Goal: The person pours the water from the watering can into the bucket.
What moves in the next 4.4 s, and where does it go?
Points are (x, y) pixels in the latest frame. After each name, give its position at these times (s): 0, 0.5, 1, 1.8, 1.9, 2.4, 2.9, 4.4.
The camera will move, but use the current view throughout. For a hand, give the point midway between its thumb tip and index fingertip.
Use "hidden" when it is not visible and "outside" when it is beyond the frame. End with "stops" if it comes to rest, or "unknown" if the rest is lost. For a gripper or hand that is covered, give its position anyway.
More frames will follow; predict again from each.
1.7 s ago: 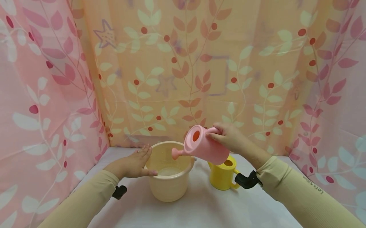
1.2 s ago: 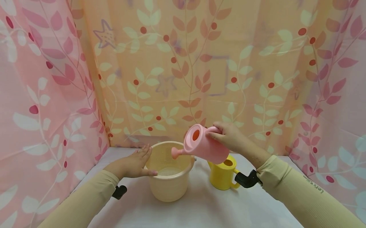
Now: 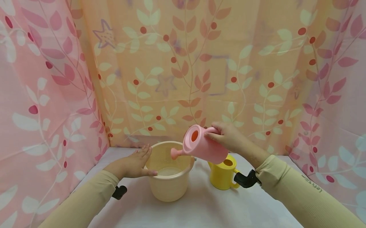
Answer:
right hand: (207, 137) (207, 137) (205, 138) (203, 137) (204, 137) (204, 136) (202, 134) (199, 137)

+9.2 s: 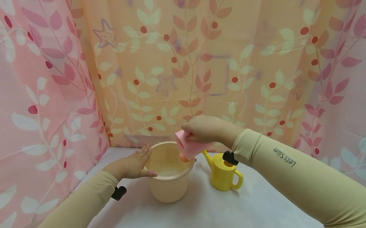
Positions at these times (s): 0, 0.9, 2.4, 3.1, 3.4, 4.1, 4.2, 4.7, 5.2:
pink watering can: (193, 142) (193, 143) (206, 141) (211, 147) (212, 149) (213, 153) (214, 153) (229, 151) (255, 156)
right hand: (188, 138) (190, 137) (203, 136) (220, 140) (222, 142) (228, 147) (229, 147) (245, 146) (273, 154)

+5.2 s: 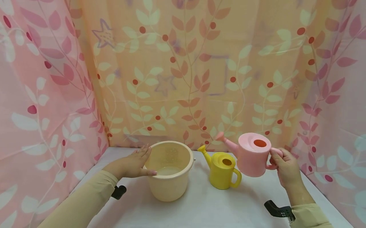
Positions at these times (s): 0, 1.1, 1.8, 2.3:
pink watering can: (253, 155) (274, 181) (275, 185) (275, 185)
right hand: (271, 153) (293, 184) (296, 191) (306, 180)

